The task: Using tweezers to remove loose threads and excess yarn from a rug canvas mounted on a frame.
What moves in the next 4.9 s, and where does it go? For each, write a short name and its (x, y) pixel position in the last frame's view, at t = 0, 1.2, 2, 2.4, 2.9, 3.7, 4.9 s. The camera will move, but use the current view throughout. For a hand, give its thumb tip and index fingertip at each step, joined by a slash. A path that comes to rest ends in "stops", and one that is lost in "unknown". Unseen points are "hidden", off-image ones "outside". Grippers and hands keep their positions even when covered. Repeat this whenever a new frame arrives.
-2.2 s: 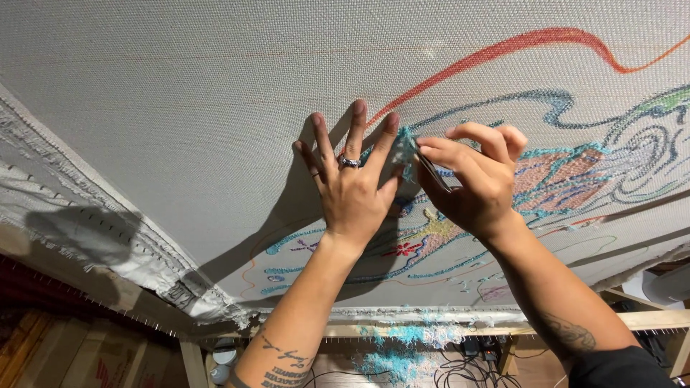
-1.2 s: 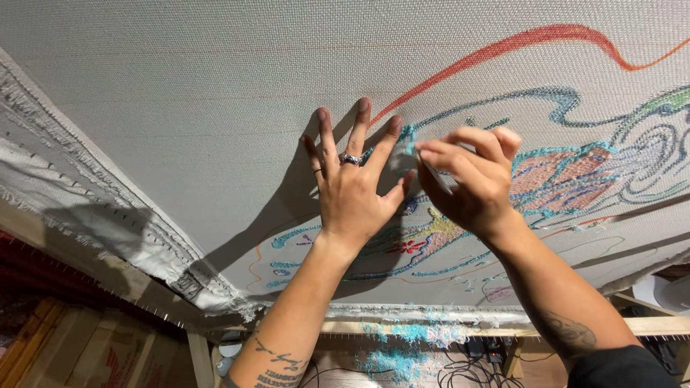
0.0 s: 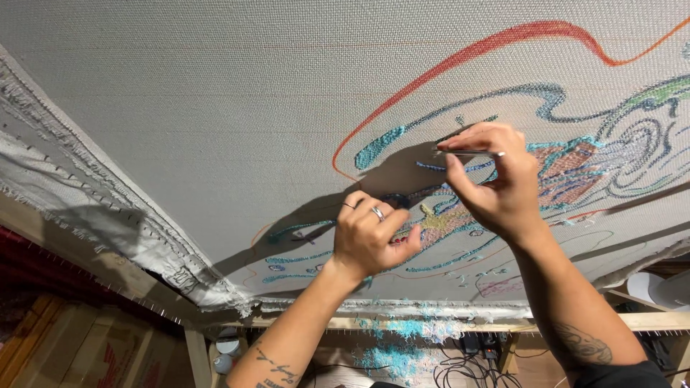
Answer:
metal tweezers: (468, 153) (434, 157) (417, 156) (427, 154) (441, 150) (417, 153) (414, 156)
left hand: (418, 228)/(408, 219) (392, 158)/(385, 112) stops
right hand: (444, 154)/(449, 150) (417, 140)/(423, 142) (400, 144)/(405, 139) (414, 136)/(416, 141) (422, 135)/(428, 131) (404, 138)/(407, 136) (402, 141)/(405, 138)

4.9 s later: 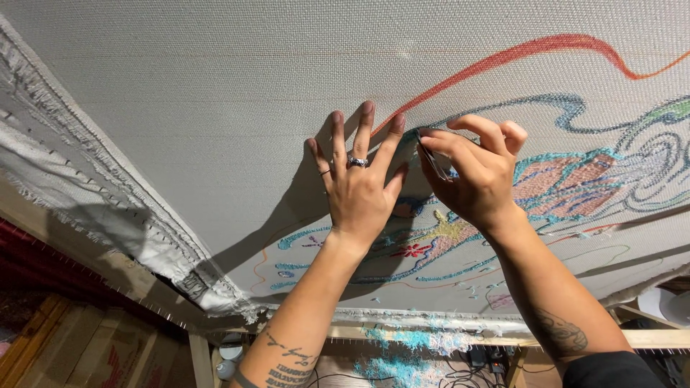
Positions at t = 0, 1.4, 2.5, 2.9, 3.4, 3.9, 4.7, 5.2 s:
metal tweezers: (432, 161) (440, 165) (455, 163) (442, 161) (486, 158) (494, 156) (473, 172) (438, 174)
left hand: (408, 166)/(404, 120) (408, 169)/(403, 122) (407, 170)/(405, 122) (409, 169)/(405, 123) (423, 153)/(413, 138) (416, 128)/(414, 133) (411, 162)/(403, 165) (400, 172)/(401, 163)
right hand: (421, 145)/(425, 142) (426, 146)/(427, 144) (433, 145)/(439, 140) (425, 141)/(426, 144) (462, 159)/(468, 150) (480, 153)/(482, 144) (458, 155)/(458, 156) (425, 151)/(425, 155)

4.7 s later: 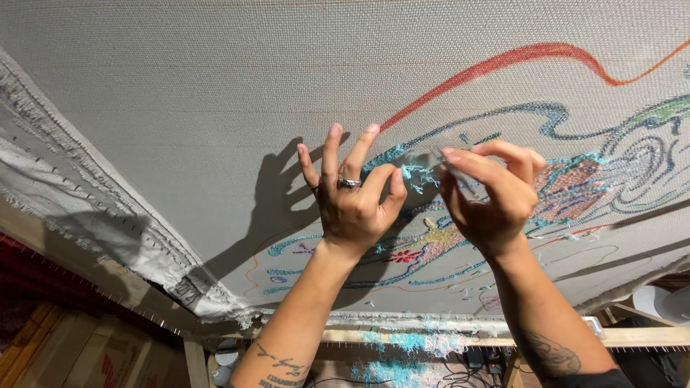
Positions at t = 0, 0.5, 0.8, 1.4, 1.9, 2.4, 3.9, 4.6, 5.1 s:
metal tweezers: (458, 176) (424, 178) (430, 188) (427, 199) (424, 177) (426, 175) (424, 170) (417, 178) (461, 184)
left hand: (398, 167)/(390, 169) (388, 177)/(388, 167) (385, 192)/(384, 192) (395, 194)/(380, 141) (390, 195)/(379, 144) (390, 194)/(378, 144) (392, 192)/(379, 143) (394, 190)/(379, 145) (391, 187)/(379, 150)
right hand: (443, 159)/(443, 160) (411, 156)/(410, 160) (413, 173)/(414, 173) (407, 181)/(406, 183) (411, 158)/(415, 164) (410, 162)/(419, 163) (409, 155)/(413, 159) (402, 161)/(402, 166) (442, 178)/(447, 176)

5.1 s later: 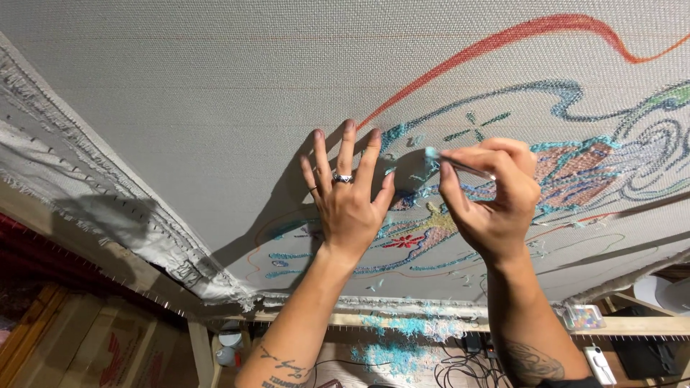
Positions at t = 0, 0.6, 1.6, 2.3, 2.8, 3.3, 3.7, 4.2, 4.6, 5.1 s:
metal tweezers: (465, 167) (439, 179) (417, 149) (416, 157) (417, 148) (417, 156) (417, 173) (416, 154) (420, 172) (417, 183)
left hand: (393, 172)/(381, 133) (414, 180)/(414, 164) (394, 164)/(386, 122) (395, 170)/(390, 127) (387, 176)/(392, 129) (394, 172)/(391, 134) (395, 171)/(394, 142) (393, 177)/(393, 146) (395, 175)/(392, 150) (393, 176)/(391, 155)
right hand: (444, 161)/(450, 159) (420, 177)/(426, 175) (401, 133)/(401, 138) (399, 140)/(403, 141) (401, 131)/(402, 134) (401, 144)/(410, 145) (392, 162)/(399, 161) (412, 139)/(408, 142) (408, 158)/(407, 159) (402, 171)/(402, 171)

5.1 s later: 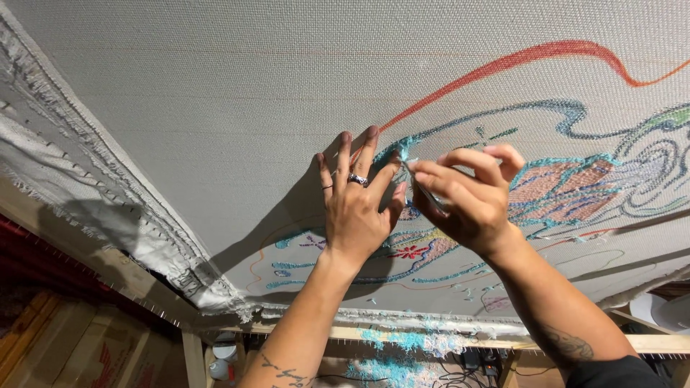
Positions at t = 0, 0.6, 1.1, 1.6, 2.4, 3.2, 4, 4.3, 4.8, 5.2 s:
metal tweezers: (428, 192) (428, 190) (425, 189) (421, 194) (418, 170) (437, 195) (461, 176) (464, 171) (430, 175) (427, 168)
left hand: (402, 184)/(400, 165) (403, 186)/(400, 163) (401, 185)/(398, 168) (400, 185)/(397, 171) (396, 194)/(400, 160) (398, 188)/(399, 166) (413, 154)/(406, 137) (406, 134)/(403, 141) (392, 152)/(392, 151) (405, 164)/(392, 162)
right hand: (413, 179)/(414, 180) (414, 178)/(415, 179) (408, 175)/(411, 178) (407, 184)/(407, 184) (414, 156)/(409, 159) (418, 181)/(420, 184) (438, 161)/(444, 164) (437, 160)/(448, 163) (417, 160)/(422, 166) (416, 153)/(418, 156)

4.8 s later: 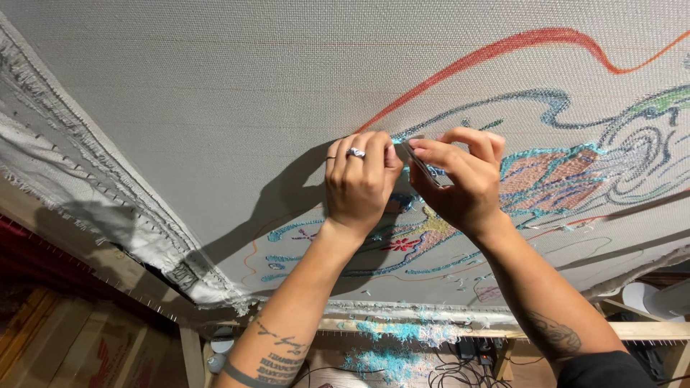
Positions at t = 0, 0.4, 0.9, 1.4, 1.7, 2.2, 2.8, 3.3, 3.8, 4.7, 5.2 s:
metal tweezers: (423, 165) (420, 158) (418, 160) (415, 160) (414, 172) (413, 162) (413, 160) (438, 166) (431, 155) (450, 170) (419, 165)
left hand: (386, 143)/(385, 142) (399, 155)/(386, 154) (392, 155)/(382, 141) (393, 159)/(378, 163) (386, 162)/(373, 171) (389, 161)/(375, 173) (390, 166)/(376, 173) (406, 144)/(397, 128) (389, 129)/(384, 127) (414, 169)/(392, 170) (395, 157)/(384, 156)
right hand: (410, 151)/(415, 156) (409, 144)/(411, 146) (409, 150)/(408, 150) (408, 147)/(406, 146) (398, 157)/(396, 158) (402, 147)/(402, 150) (402, 144)/(402, 146) (420, 149)/(427, 152) (424, 143)/(424, 142) (430, 149)/(436, 144) (405, 149)/(406, 147)

